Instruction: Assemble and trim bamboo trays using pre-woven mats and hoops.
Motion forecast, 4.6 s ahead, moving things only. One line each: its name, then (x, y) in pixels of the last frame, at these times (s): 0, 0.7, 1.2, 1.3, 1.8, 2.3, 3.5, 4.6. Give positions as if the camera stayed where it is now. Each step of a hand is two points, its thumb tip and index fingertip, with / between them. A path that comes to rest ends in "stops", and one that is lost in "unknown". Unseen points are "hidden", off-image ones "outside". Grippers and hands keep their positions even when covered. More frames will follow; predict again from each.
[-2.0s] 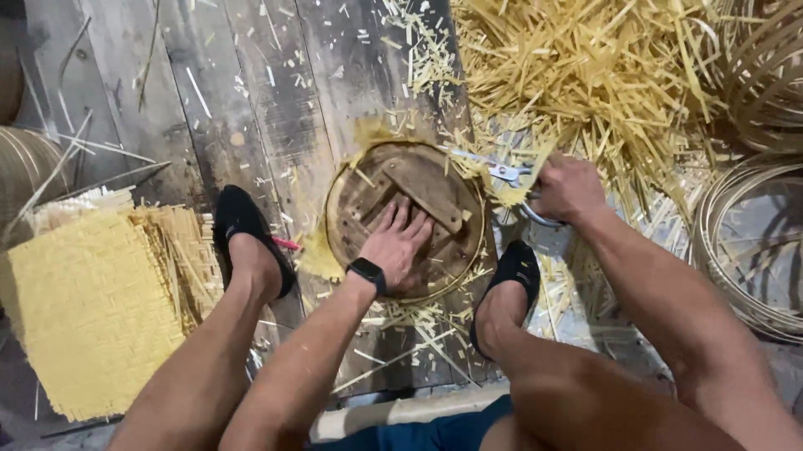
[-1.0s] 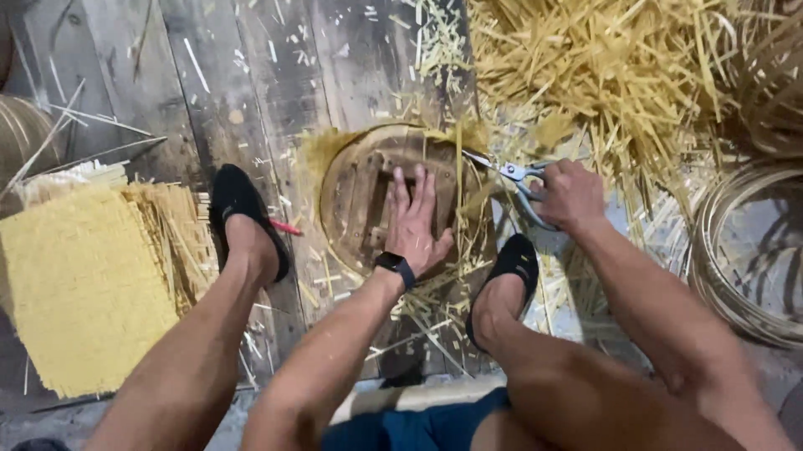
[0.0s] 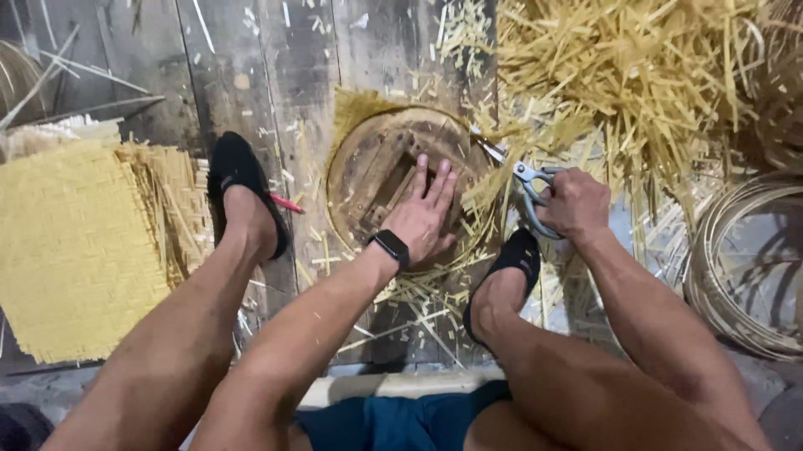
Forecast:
large metal scissors: (524, 174) (501, 148) (498, 145) (523, 160) (547, 170) (513, 150) (604, 151) (618, 167)
round wooden mold with handle: (409, 188) (407, 188) (404, 188) (408, 184) (416, 185) (419, 196) (410, 191) (425, 218)
round woven bamboo tray: (409, 188) (407, 188) (404, 188) (408, 184) (416, 185) (419, 196) (411, 195) (425, 212)
left hand: (449, 240)/(451, 171) (411, 245)/(451, 197) (464, 227)/(427, 171) (457, 237)/(431, 176) (428, 245)/(443, 197) (410, 265)/(445, 217) (503, 262)/(506, 245) (459, 158)/(473, 147)
right hand: (534, 196)/(552, 191) (534, 168)/(539, 154) (520, 162)/(538, 153) (543, 167)/(551, 177) (538, 175)/(555, 170) (535, 180)/(549, 155) (562, 213)/(586, 209) (491, 183)/(495, 180)

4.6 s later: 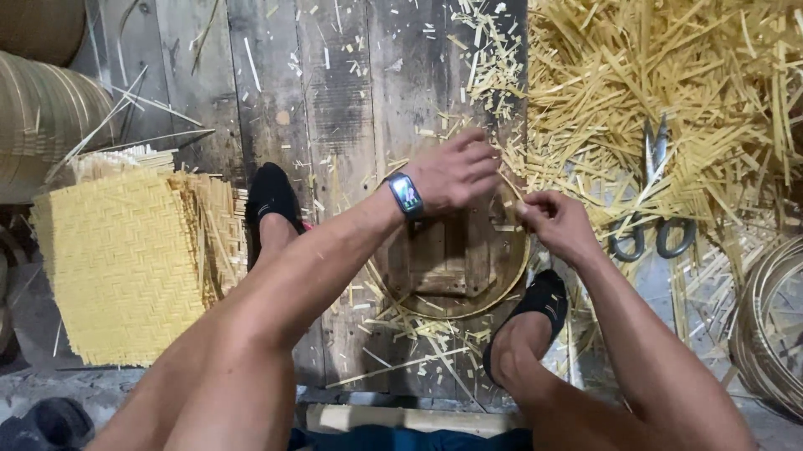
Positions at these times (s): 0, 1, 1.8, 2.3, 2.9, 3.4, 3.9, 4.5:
round wooden mold with handle: (448, 244) (448, 238) (446, 217) (427, 231) (578, 320) (478, 237) (448, 237) hidden
round woven bamboo tray: (448, 238) (448, 237) (446, 217) (424, 234) (422, 233) hidden hidden hidden
woven bamboo mat with diamond pattern: (119, 266) (119, 266) (119, 266) (119, 266) (119, 266) (119, 266) (116, 268) (401, 225)
left hand: (486, 185)/(501, 176) (388, 175)/(381, 187) (398, 276)/(390, 276) (395, 261)/(371, 248) (386, 278)/(398, 277) (284, 179)/(236, 147) (189, 263)/(163, 265) (396, 302)/(410, 275)
right hand: (520, 210)/(525, 207) (550, 226)/(539, 234) (521, 251)/(528, 254) (445, 236)/(455, 202) (643, 298)/(611, 276) (555, 214)/(520, 192) (547, 229)/(522, 210) (561, 198)/(516, 210)

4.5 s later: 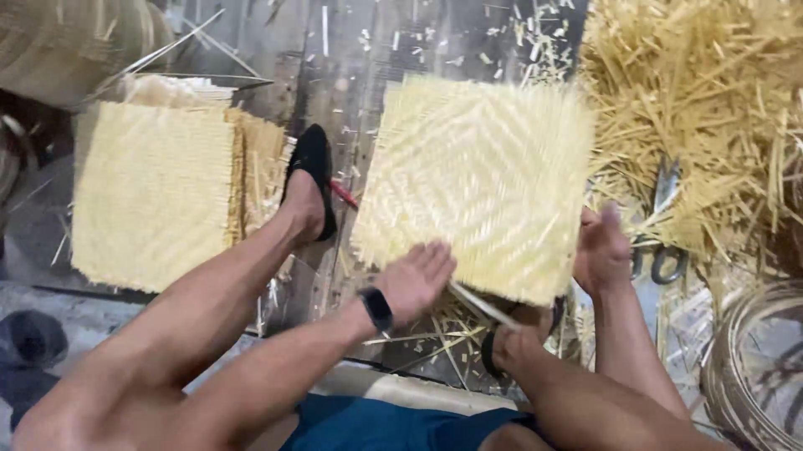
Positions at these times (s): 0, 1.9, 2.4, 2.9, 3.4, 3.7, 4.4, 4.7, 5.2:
woven bamboo mat with diamond pattern: (474, 188) (458, 190) (479, 181) stops
bamboo hoop: hidden hidden hidden outside (551, 158) (540, 167) (489, 180) (476, 175) (478, 176)
left hand: (428, 272)/(447, 249) (372, 193)/(358, 188) (358, 177)/(315, 155) (612, 239)/(639, 149) (382, 116)/(414, 120) (391, 122)/(395, 154) (384, 141)/(395, 148) (393, 159)/(388, 146) (398, 169)/(391, 161)
right hand: (594, 205)/(551, 209) outside outside outside (780, 161)/(723, 159) (746, 142)/(714, 182) (616, 163)/(601, 172) (566, 179)/(574, 163) (565, 174)/(571, 171)

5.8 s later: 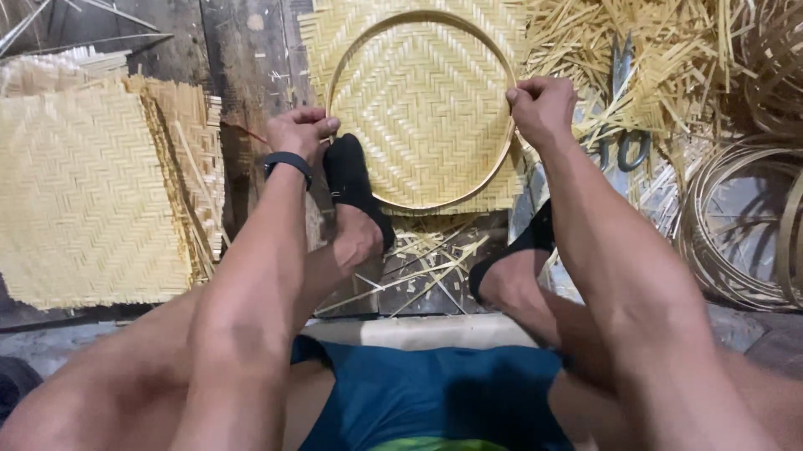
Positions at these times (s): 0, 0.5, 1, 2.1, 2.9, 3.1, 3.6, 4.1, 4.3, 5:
large metal scissors: (621, 110) (621, 110) (621, 110) (621, 110) (621, 110) (621, 110) (621, 110) (621, 110) (621, 110) (583, 144)
round wooden mold with handle: hidden hidden hidden hidden hidden hidden hidden (414, 97) (420, 110) (422, 150)
woven bamboo mat with diamond pattern: (420, 100) (420, 100) (439, 126) (406, 141) (416, 119) (414, 118) (414, 118) (419, 61) (427, 103) (432, 143)
bamboo hoop: (422, 110) (431, 125) (448, 131) (411, 136) (416, 118) (413, 121) (413, 121) (418, 72) (427, 103) (432, 143)
left hand: (336, 126)/(327, 118) (342, 128)/(328, 119) (415, 40)/(413, 28) (400, 36)/(389, 54) (361, 39)/(347, 71) (319, 56)/(319, 70) (284, 88)/(292, 111) (256, 80)/(296, 69) (295, 80)/(295, 66) (461, 104)/(382, 97)
right hand: (513, 93)/(518, 92) (514, 113)/(523, 107) (397, 233)/(395, 187) (466, 52)/(461, 81) (478, 50)/(474, 96) (533, 43)/(523, 86) (587, 77)/(592, 95) (570, 64)/(526, 80) (539, 82)/(508, 113) (565, 177)/(582, 163)

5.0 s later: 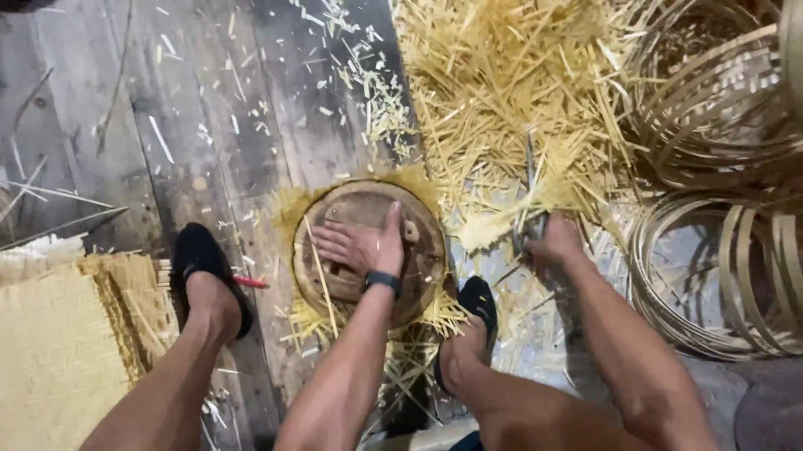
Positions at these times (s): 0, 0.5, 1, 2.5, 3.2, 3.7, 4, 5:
large metal scissors: (532, 210) (498, 228) (462, 194) (470, 188) (438, 180) (451, 189) (443, 197) (454, 184)
round wooden mold with handle: (370, 253) (367, 228) (371, 234) (371, 234) (374, 231) (378, 240) stops
woven bamboo mat with diamond pattern: (370, 253) (366, 229) (370, 234) (372, 234) (375, 231) (378, 240) stops
bamboo hoop: (370, 253) (366, 229) (370, 234) (372, 234) (375, 231) (378, 240) stops
left hand: (397, 205)/(324, 213) (421, 232)/(381, 187) (420, 256)/(397, 198) (425, 268)/(389, 215) (388, 295)/(397, 242) (368, 298)/(396, 256) (428, 256)/(389, 208) (391, 290)/(406, 235)
right hand: (528, 240)/(542, 223) (487, 242)/(494, 226) (464, 210)/(487, 187) (487, 203)/(498, 189) (459, 194)/(475, 175) (485, 177)/(489, 185) (481, 183)/(484, 174) (476, 184)/(481, 183)

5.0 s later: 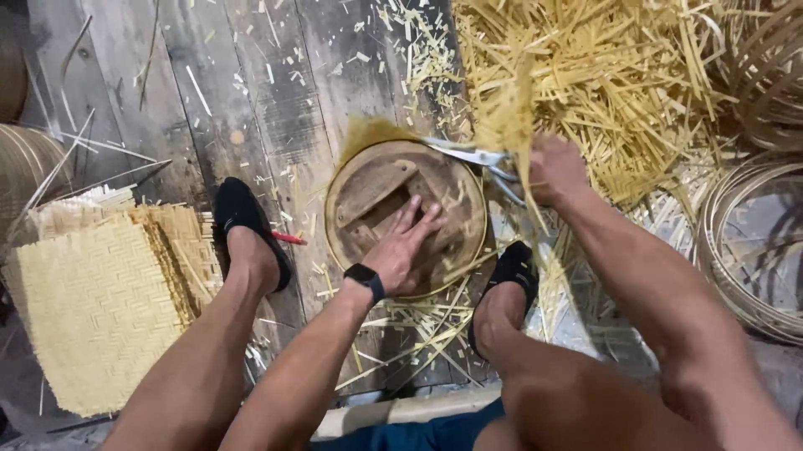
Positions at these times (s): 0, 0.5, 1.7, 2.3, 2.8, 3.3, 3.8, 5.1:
large metal scissors: (492, 160) (503, 166) (473, 152) (585, 162) stops
round wooden mold with handle: (405, 218) (408, 218) (410, 219) (421, 231) (418, 224) (409, 231) (415, 212) (552, 251)
woven bamboo mat with diamond pattern: (405, 218) (408, 218) (410, 219) (421, 231) (418, 224) (409, 231) (415, 212) (387, 229)
bamboo hoop: (405, 218) (408, 218) (410, 219) (421, 231) (416, 224) (409, 231) (415, 212) (387, 229)
left hand: (419, 270)/(437, 214) (458, 244)/(417, 195) (404, 264)/(433, 229) (437, 147)/(432, 141) (463, 159)/(446, 157) (351, 188)/(343, 191) (391, 289)/(386, 291) (381, 289)/(386, 283)
right hand: (515, 161)/(521, 160) (533, 154)/(536, 162) (507, 163)/(519, 149) (546, 216)/(554, 210) (484, 214)/(492, 220) (484, 246)/(488, 244) (484, 246)/(492, 248) (597, 258)/(565, 230)

